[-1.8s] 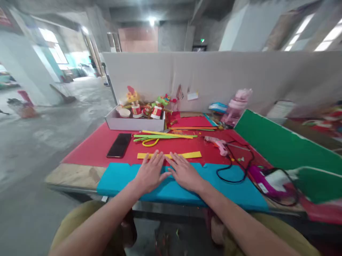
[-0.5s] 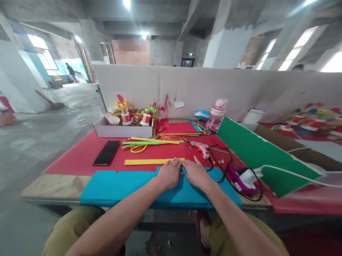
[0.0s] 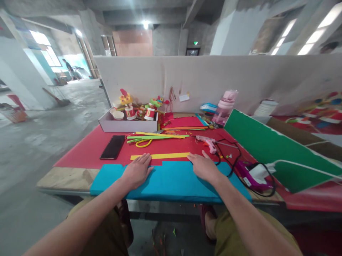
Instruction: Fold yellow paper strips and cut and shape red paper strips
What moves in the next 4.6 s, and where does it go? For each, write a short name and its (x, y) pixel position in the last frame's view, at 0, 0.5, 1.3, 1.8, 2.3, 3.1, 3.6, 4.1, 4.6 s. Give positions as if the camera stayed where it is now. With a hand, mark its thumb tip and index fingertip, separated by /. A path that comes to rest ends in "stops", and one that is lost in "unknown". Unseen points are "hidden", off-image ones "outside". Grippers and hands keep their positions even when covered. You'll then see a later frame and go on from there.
yellow paper strip: (162, 156) (161, 157) (175, 149) (181, 159) (185, 162) (170, 145) (176, 153) (164, 155) (165, 157)
left hand: (154, 167)/(152, 156) (134, 164)/(134, 159) (173, 149)/(172, 158) (179, 169)/(172, 175) (177, 173)/(169, 178) (169, 156)/(165, 160) (165, 159)/(172, 150) (155, 155)/(159, 150) (159, 159)/(158, 160)
right hand: (195, 164)/(186, 157) (193, 162)/(187, 158) (174, 150)/(166, 154) (183, 147)/(177, 150) (206, 135)/(200, 139) (201, 137)/(192, 144) (177, 156)/(178, 164) (187, 152)/(186, 153) (168, 158)/(167, 156)

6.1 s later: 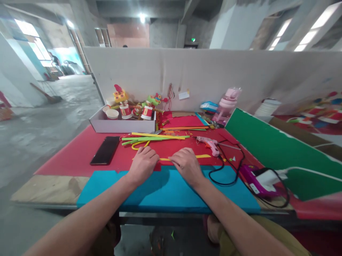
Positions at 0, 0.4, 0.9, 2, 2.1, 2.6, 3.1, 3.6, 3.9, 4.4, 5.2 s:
yellow paper strip: (169, 159) (168, 160) (170, 164) (171, 160) (171, 161) (184, 164) (195, 187) (195, 187) (194, 186) (200, 185) (200, 189)
left hand: (160, 159)/(156, 162) (158, 161)/(155, 163) (158, 165)/(157, 168) (161, 163)/(161, 163) (161, 162)/(161, 164) (155, 155)/(159, 156) (159, 161)/(164, 160) (160, 168)/(164, 167) (160, 166)/(161, 168) (161, 167)/(160, 167) (165, 164)/(162, 160)
right hand: (170, 159)/(168, 161) (172, 161)/(169, 157) (167, 167)/(167, 167) (170, 167)/(172, 157) (171, 169)/(173, 159) (175, 166)/(172, 160) (164, 172)/(164, 167) (162, 175)/(163, 170) (162, 171)/(163, 170) (163, 169)/(161, 172) (165, 165)/(161, 168)

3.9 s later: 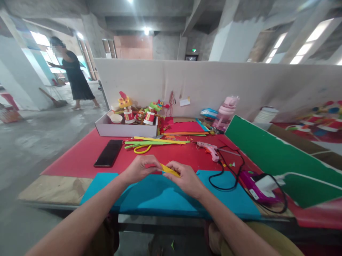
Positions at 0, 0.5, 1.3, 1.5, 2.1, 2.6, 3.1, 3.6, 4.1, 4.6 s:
yellow paper strip: (194, 189) (199, 188) (200, 192) (202, 193) (200, 190) (200, 194) (200, 193) (199, 195) (199, 194) (196, 192)
left hand: (162, 169)/(163, 170) (163, 170)/(162, 170) (166, 167)/(163, 163) (168, 168)/(165, 169) (165, 163)/(163, 165) (168, 165)/(162, 160) (166, 165)/(164, 166) (167, 166)/(166, 168) (167, 166)/(164, 168) (163, 162)/(161, 164)
right hand: (164, 174)/(165, 173) (165, 172)/(162, 175) (167, 168)/(163, 171) (166, 170)/(161, 172) (166, 171)/(163, 169) (168, 169)/(165, 176) (167, 169)/(165, 175) (167, 167)/(163, 170) (165, 168)/(163, 171) (165, 171)/(163, 170)

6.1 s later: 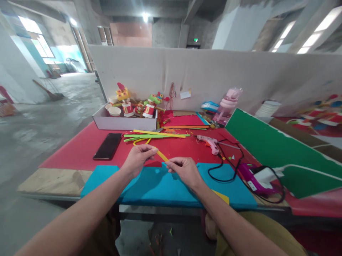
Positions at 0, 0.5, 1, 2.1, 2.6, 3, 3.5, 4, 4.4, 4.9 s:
yellow paper strip: (187, 175) (189, 176) (180, 169) (181, 170) (179, 170) (181, 164) (173, 146) (173, 155) (165, 162) (167, 159)
left hand: (159, 150)/(157, 152) (164, 154)/(161, 157) (155, 147)/(153, 148) (168, 158)/(166, 163) (147, 140)/(145, 140) (166, 170)/(165, 176) (172, 160)/(173, 166) (160, 153)/(159, 136) (161, 162)/(166, 163) (165, 152)/(165, 160)
right hand: (165, 161)/(165, 165) (167, 162)/(165, 165) (167, 162)/(165, 161) (168, 161)/(165, 165) (169, 161)/(168, 166) (173, 170)/(163, 167) (168, 155)/(162, 157) (175, 161)/(176, 169) (169, 168)/(170, 175) (168, 164)/(166, 172)

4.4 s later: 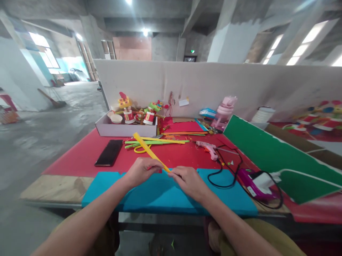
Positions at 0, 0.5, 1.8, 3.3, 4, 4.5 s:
left hand: (162, 168)/(166, 169) (165, 158)/(166, 166) (109, 148)/(106, 141) (83, 152)/(91, 152) (170, 169)/(172, 172) (168, 171)/(170, 179)
right hand: (169, 174)/(170, 181) (168, 170)/(167, 178) (170, 171)/(169, 179) (168, 173)/(168, 180) (162, 175)/(162, 183) (164, 177)/(161, 182)

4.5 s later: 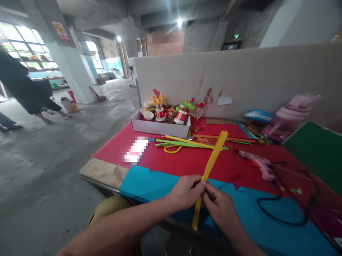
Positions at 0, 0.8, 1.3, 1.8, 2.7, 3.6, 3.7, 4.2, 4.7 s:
yellow paper strip: (205, 177) (203, 185) (198, 187) (200, 188) (197, 174) (201, 169) stops
left hand: (206, 182)/(206, 191) (195, 182)/(193, 183) (188, 180)/(191, 183) (198, 184)/(198, 188) (198, 172)/(199, 177) (200, 165)/(200, 171) (200, 166)/(200, 171) (201, 171)/(199, 171) (201, 171)/(198, 171)
right hand: (200, 188)/(195, 190) (207, 187)/(201, 184) (202, 184)/(200, 185) (206, 186)/(204, 189) (212, 175)/(209, 178) (213, 170)/(208, 170) (212, 170)/(208, 171) stops

